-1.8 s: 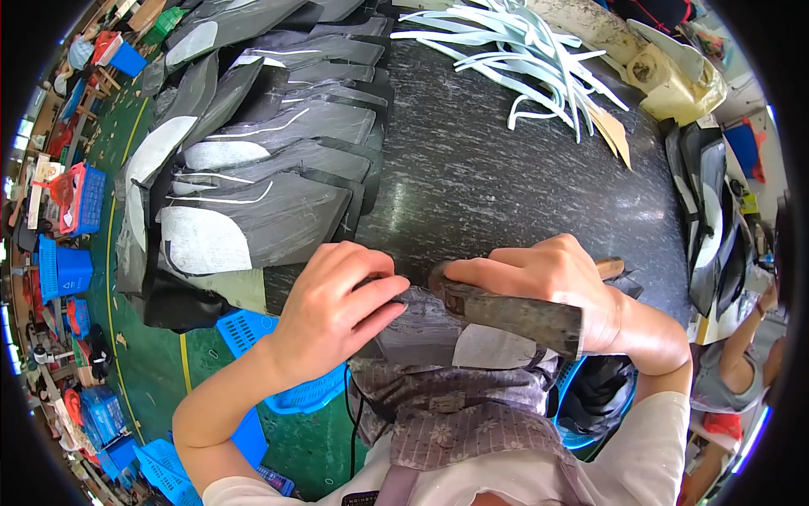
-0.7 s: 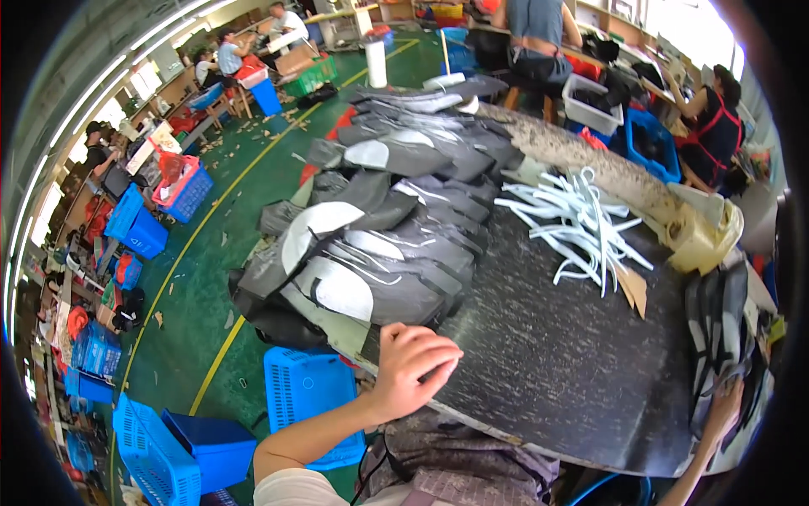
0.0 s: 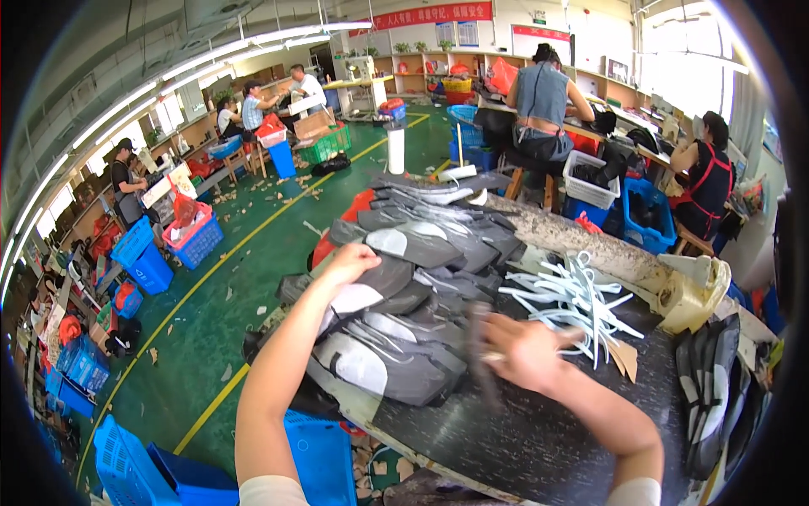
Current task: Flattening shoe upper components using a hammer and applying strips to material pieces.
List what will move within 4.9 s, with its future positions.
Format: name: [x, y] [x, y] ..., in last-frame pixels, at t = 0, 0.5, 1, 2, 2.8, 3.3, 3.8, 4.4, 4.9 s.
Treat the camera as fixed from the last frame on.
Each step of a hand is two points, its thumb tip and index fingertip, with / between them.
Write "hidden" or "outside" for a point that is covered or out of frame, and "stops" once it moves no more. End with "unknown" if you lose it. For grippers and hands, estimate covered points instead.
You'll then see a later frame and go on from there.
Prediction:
hammer with wooden handle: [503, 350] [425, 321] [623, 408] [610, 475] [601, 477] [598, 479] [585, 485] [622, 467] [604, 468]
black and gray shoe upper with white patch: [358, 291] [143, 318] [497, 493] [524, 494] [526, 496] [519, 497] [516, 502] [544, 485] [538, 486]
left hand: [380, 262]/[375, 264] [124, 287]/[138, 267] [557, 472]/[556, 466] [538, 473]/[553, 466] [530, 490]/[544, 473] [526, 487]/[543, 472] [519, 488]/[534, 477] [542, 474]/[557, 460] [533, 471]/[543, 463]
right hand: [486, 359]/[485, 333] [412, 330]/[412, 305] [593, 414]/[604, 391] [595, 473]/[598, 446] [586, 478]/[583, 454] [578, 474]/[586, 462] [564, 481]/[577, 473] [600, 461]/[605, 436] [588, 459]/[591, 450]

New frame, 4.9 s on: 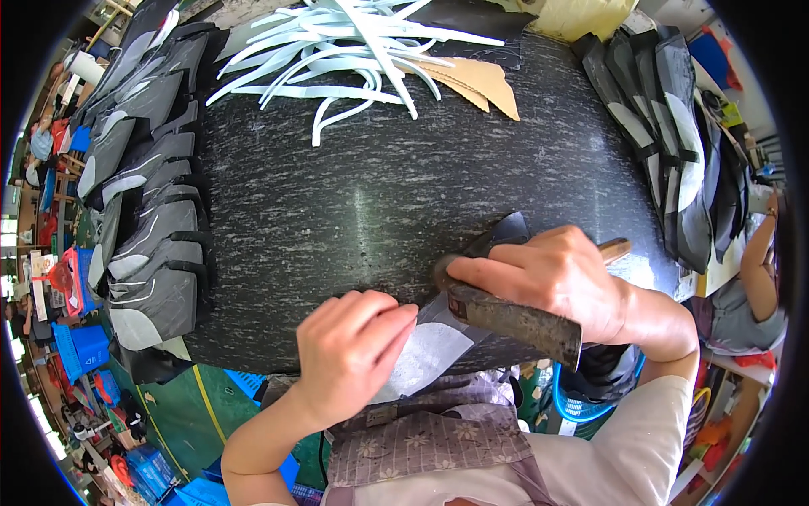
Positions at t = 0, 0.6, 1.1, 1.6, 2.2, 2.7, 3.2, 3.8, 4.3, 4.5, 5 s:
hammer with wooden handle: [521, 310] [569, 304] [533, 320] [504, 326] [447, 342] [420, 354] [409, 340] [368, 355] [357, 352] [344, 363] [438, 357]
black and gray shoe upper with white patch: [430, 342] [439, 329] [435, 333] [430, 339] [422, 350] [421, 351] [425, 352] [421, 353] [423, 351] [423, 352] [416, 333]
left hand: [404, 328]/[409, 314] [430, 308]/[436, 291] [401, 325]/[404, 303] [383, 337]/[384, 312] [374, 345]/[370, 325] [339, 353]/[336, 337] [318, 363]/[320, 346] [293, 354]/[285, 325] [294, 357]/[285, 341] [290, 370]/[286, 339] [285, 351]/[282, 347]
right hand: [483, 295]/[480, 279] [532, 308]/[518, 265] [499, 315]/[475, 279] [462, 325]/[452, 293] [415, 332]/[418, 319] [390, 339]/[388, 326] [364, 335]/[366, 319] [334, 353]/[335, 337] [331, 350]/[322, 338] [311, 352]/[309, 338] [415, 358]/[425, 333]

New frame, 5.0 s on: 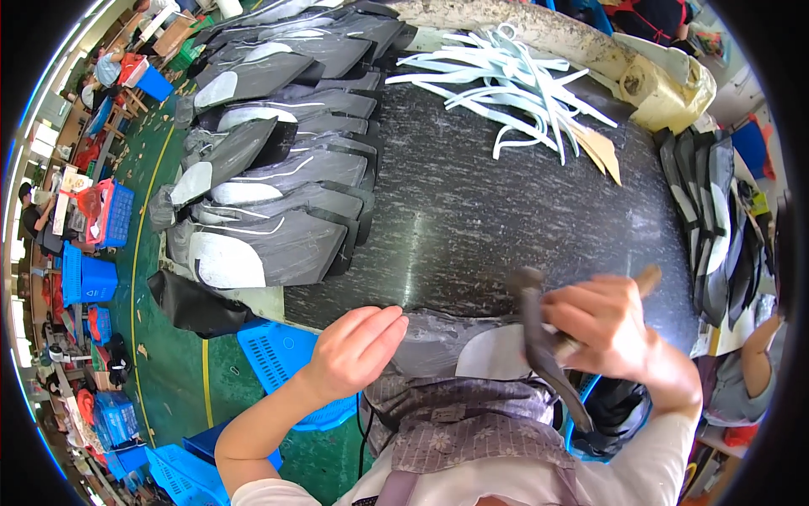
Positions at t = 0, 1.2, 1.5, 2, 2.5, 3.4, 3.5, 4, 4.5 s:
hammer with wooden handle: [559, 342] [415, 162] [312, 134] [293, 132] [345, 158] [611, 364] [611, 365] [648, 315] [614, 322]
black and gray shoe upper with white patch: [487, 347] [683, 206] stops
black and gray shoe upper with white patch: [215, 164] [227, 172] [227, 175] [201, 189] [42, 337] [518, 340] [522, 340] [530, 336] [530, 340]
left hand: [395, 331]/[399, 325] [257, 142]/[242, 150] [258, 147]/[241, 159] [255, 145]/[241, 150] [33, 364]/[32, 347] [534, 308]/[549, 291] [539, 306]/[552, 294] [538, 315]/[553, 301] [534, 310]/[546, 294]
right hand: [537, 343]/[554, 321] [377, 196]/[378, 144] [282, 164]/[311, 135] [270, 169]/[297, 126] [309, 198]/[321, 146] [591, 362]/[581, 330] [591, 363]/[582, 333] [616, 302]/[619, 266] [594, 320]/[590, 293]

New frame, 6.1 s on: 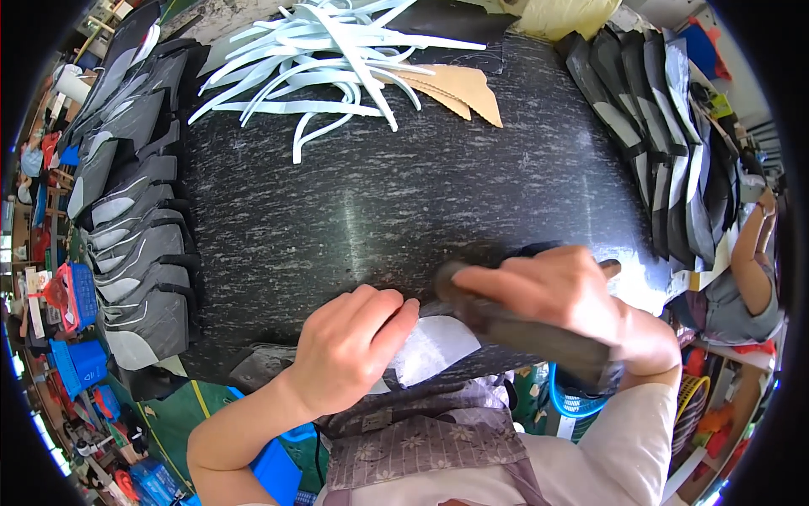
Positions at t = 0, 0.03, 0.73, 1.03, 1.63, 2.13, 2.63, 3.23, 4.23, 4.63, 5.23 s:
hammer with wooden handle: [531, 323] [520, 323] [505, 332] [495, 320] [454, 344] [435, 346] [423, 337] [415, 336] [354, 334] [586, 203] [612, 200]
black and gray shoe upper with white patch: [420, 345] [419, 345] [400, 354] [397, 357] [373, 371] [367, 376] [364, 374] [363, 374] [368, 371] [430, 323] [382, 295]
left hand: [404, 327]/[411, 308] [404, 327]/[412, 309] [375, 339]/[376, 315] [366, 349]/[372, 327] [353, 358]/[348, 339] [321, 364]/[313, 346] [289, 367]/[292, 344] [277, 361]/[268, 346] [283, 383]/[279, 362] [421, 375]/[427, 327] [411, 372]/[411, 333]
right hand: [485, 314]/[470, 277] [478, 318]/[462, 285] [452, 330]/[432, 303] [437, 319]/[416, 295] [394, 351]/[396, 339] [374, 355]/[372, 344] [339, 356]/[346, 342] [324, 361]/[306, 345] [270, 352]/[275, 342] [568, 193]/[563, 145] [353, 47]/[364, 27]

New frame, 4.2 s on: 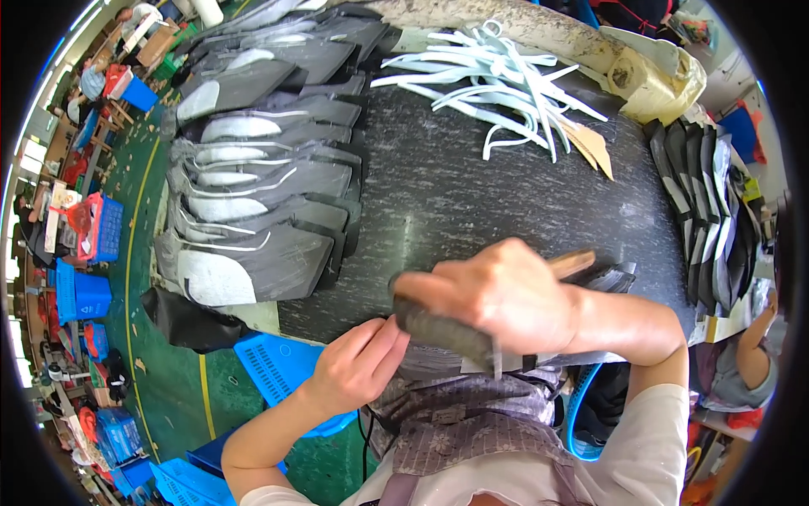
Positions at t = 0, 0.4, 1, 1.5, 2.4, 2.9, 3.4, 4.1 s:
hammer with wooden handle: [470, 319] [645, 253] [660, 250] stops
black and gray shoe upper with white patch: [474, 354] [537, 317] [494, 292] [493, 310] stops
pale blue foam strip: hidden hidden hidden [478, 397] [514, 298] [509, 331] [503, 323] [488, 321]
left hand: [389, 356]/[397, 332] [521, 362]/[548, 313] [501, 365]/[519, 324] [558, 387]/[570, 278] [505, 304]/[514, 292] [497, 343]/[503, 328] [497, 331]/[502, 319] [460, 336]/[468, 321]
right hand: [429, 309]/[441, 299] [638, 238]/[643, 202] [505, 85]/[514, 72] [530, 397]/[521, 377] [572, 314]/[577, 304] [568, 313]/[574, 304] [566, 333]/[548, 310] [508, 374]/[503, 336]

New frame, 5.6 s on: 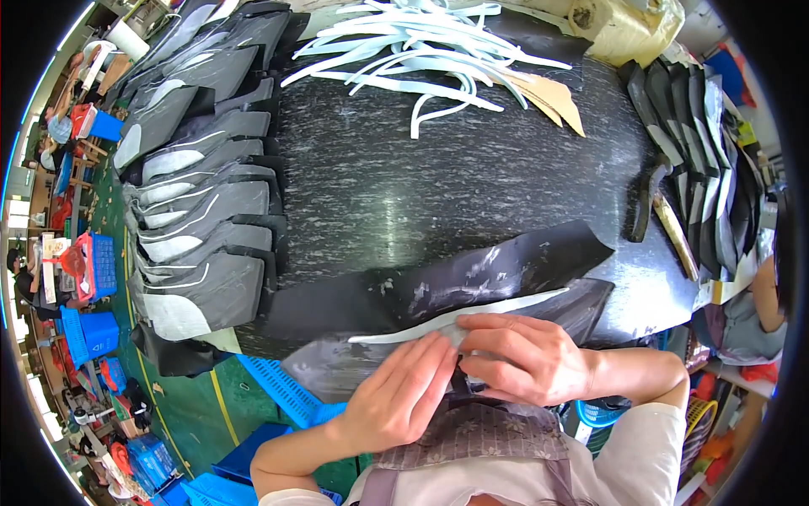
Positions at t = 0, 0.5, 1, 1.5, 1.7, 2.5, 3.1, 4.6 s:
black and gray shoe upper with white patch: [449, 316] [472, 309] [449, 329] [440, 349] [446, 355] [451, 350] [469, 350] [497, 342]
pale blue foam strip: [455, 315] [509, 318] [483, 328] [390, 347] [386, 359] [402, 343] hidden hidden
left hand: [439, 387]/[446, 352] [500, 303]/[489, 247] [516, 327]/[525, 303] [510, 354]/[539, 316] [507, 361]/[537, 332] [511, 377]/[519, 352] [448, 365]/[442, 349] [397, 364]/[409, 338]
right hand: [477, 386]/[465, 362] [483, 386]/[461, 364] [527, 369]/[519, 349] [555, 357]/[543, 335] [555, 360]/[545, 343] [543, 409]/[539, 336] [518, 375]/[487, 360] [487, 386]/[487, 374]

